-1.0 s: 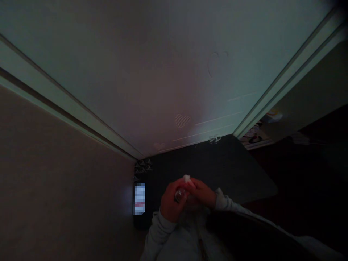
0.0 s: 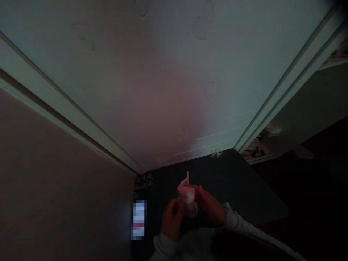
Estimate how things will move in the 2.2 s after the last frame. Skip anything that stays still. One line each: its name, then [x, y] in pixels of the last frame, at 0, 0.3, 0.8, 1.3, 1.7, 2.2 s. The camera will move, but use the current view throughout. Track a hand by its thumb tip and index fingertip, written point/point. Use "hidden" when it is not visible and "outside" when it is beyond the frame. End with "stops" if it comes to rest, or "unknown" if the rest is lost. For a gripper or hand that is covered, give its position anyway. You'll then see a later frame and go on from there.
left hand: [184, 202]/[185, 202] [184, 210]/[186, 205] [185, 212]/[183, 201] [187, 209]/[186, 205] [180, 204]/[187, 201] [184, 205]/[187, 206]

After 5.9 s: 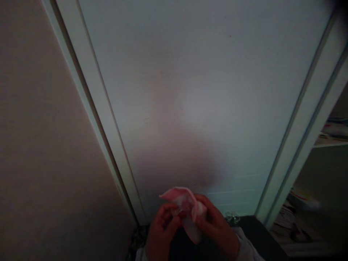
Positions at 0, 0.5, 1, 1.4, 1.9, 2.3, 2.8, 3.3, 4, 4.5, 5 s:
pink and white striped cloth: [189, 207] [209, 202] [227, 226] [238, 234] [253, 251] [247, 257] [238, 247] outside [232, 252] outside outside
small clear stemmed glass: [182, 210] [198, 204] [211, 227] [221, 236] [232, 254] [219, 249] outside outside [217, 259] [216, 256] [210, 249]
left hand: [181, 218]/[178, 212] [195, 221]/[190, 201] [204, 243]/[201, 219] [216, 257]/[209, 223] outside/[224, 239] outside/[212, 232] outside/[222, 256] outside outside outside outside
right hand: [195, 217]/[188, 199] [209, 208]/[204, 207] [225, 234]/[221, 229] [233, 243]/[234, 247] outside outside outside/[240, 260] [243, 259]/[232, 260] [251, 240]/[233, 248] [252, 228]/[257, 260] unknown

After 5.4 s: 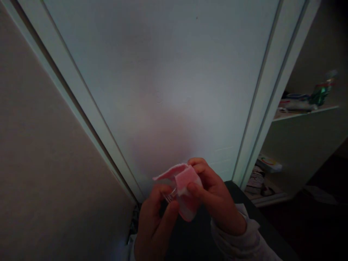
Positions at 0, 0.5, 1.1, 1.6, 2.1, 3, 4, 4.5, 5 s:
pink and white striped cloth: [185, 185] [183, 182] [172, 184] [141, 189] [125, 199] [136, 209] [126, 192] [184, 179] [201, 176]
small clear stemmed glass: [174, 194] [176, 198] [163, 199] [132, 204] [116, 208] [126, 208] [113, 206] [158, 193] [195, 183]
left hand: [174, 200]/[176, 201] [182, 205]/[179, 202] [169, 207]/[166, 198] [136, 214]/[137, 203] [116, 219]/[122, 206] [117, 224]/[125, 219] unknown
right hand: [188, 184]/[187, 181] [178, 185]/[182, 178] [161, 191]/[169, 183] [130, 194]/[140, 188] [116, 204]/[129, 196] [141, 201]/[136, 204] [116, 200]/[126, 196] [188, 174]/[183, 185] [210, 168]/[200, 180]

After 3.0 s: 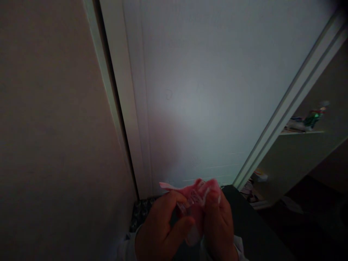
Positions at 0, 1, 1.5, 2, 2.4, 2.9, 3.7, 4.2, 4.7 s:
pink and white striped cloth: [199, 202] [193, 181] [252, 173] [263, 172] [261, 170] [237, 175] [243, 173] [265, 175] [279, 175]
small clear stemmed glass: [190, 200] [186, 195] [227, 185] [255, 178] [258, 182] [233, 186] [230, 179] [252, 178] [273, 179]
right hand: [207, 192]/[194, 196] [190, 188]/[190, 185] [260, 168]/[248, 179] [275, 164]/[258, 176] [266, 168]/[259, 177] [232, 176]/[234, 180] [254, 166]/[235, 171] [271, 179]/[265, 176] [292, 167]/[279, 180]

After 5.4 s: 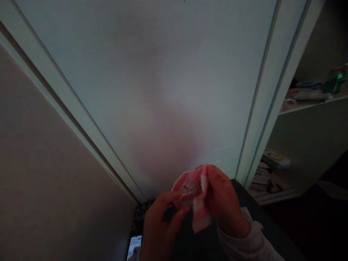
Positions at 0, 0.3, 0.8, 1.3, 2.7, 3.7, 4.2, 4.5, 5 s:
pink and white striped cloth: [197, 191] [179, 191] [162, 196] [162, 200] [204, 199] [173, 209] [162, 216] [162, 216] [172, 213]
small clear stemmed glass: [185, 191] [174, 194] [165, 199] [155, 205] [194, 199] [163, 200] [158, 204] [154, 206] [164, 200]
left hand: [183, 208]/[182, 199] [170, 209]/[172, 202] [160, 210]/[163, 206] [156, 212]/[160, 202] [195, 216]/[200, 203] [160, 212]/[159, 199] [151, 218]/[152, 205] [145, 218]/[150, 205] [146, 201]/[161, 213]
right hand: [205, 167]/[197, 174] [187, 178]/[189, 192] [162, 193]/[165, 181] [163, 194]/[160, 187] [197, 194]/[196, 193] [170, 200]/[176, 200] [159, 210]/[162, 211] [161, 211]/[161, 214] [170, 203]/[174, 207]

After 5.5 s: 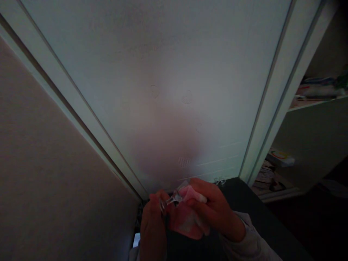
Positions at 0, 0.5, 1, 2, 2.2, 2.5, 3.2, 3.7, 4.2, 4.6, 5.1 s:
pink and white striped cloth: [188, 212] [198, 214] [189, 222] [174, 224] [176, 226] [183, 229] [205, 227] [217, 214] [215, 210] [198, 208] [182, 222]
small clear stemmed glass: [176, 199] [189, 195] [178, 195] [166, 200] [168, 198] [173, 202] [193, 201] [204, 194] [203, 193] [189, 191] [171, 196]
left hand: [154, 192]/[170, 217] [186, 216]/[173, 197] [168, 205]/[167, 196] [158, 216]/[155, 206] [159, 213]/[157, 204] [159, 206]/[163, 206] [176, 203]/[184, 222] [203, 208]/[194, 194] [198, 206]/[198, 199] [185, 207]/[186, 198] [166, 209]/[165, 201]
right hand: [188, 201]/[182, 204] [197, 182]/[196, 192] [185, 194]/[188, 196] [174, 187]/[177, 197] [173, 195]/[177, 198] [178, 204]/[180, 203] [200, 201]/[198, 206] [210, 191]/[213, 196] [219, 177]/[215, 195] [200, 177]/[197, 190] [177, 190]/[177, 196]

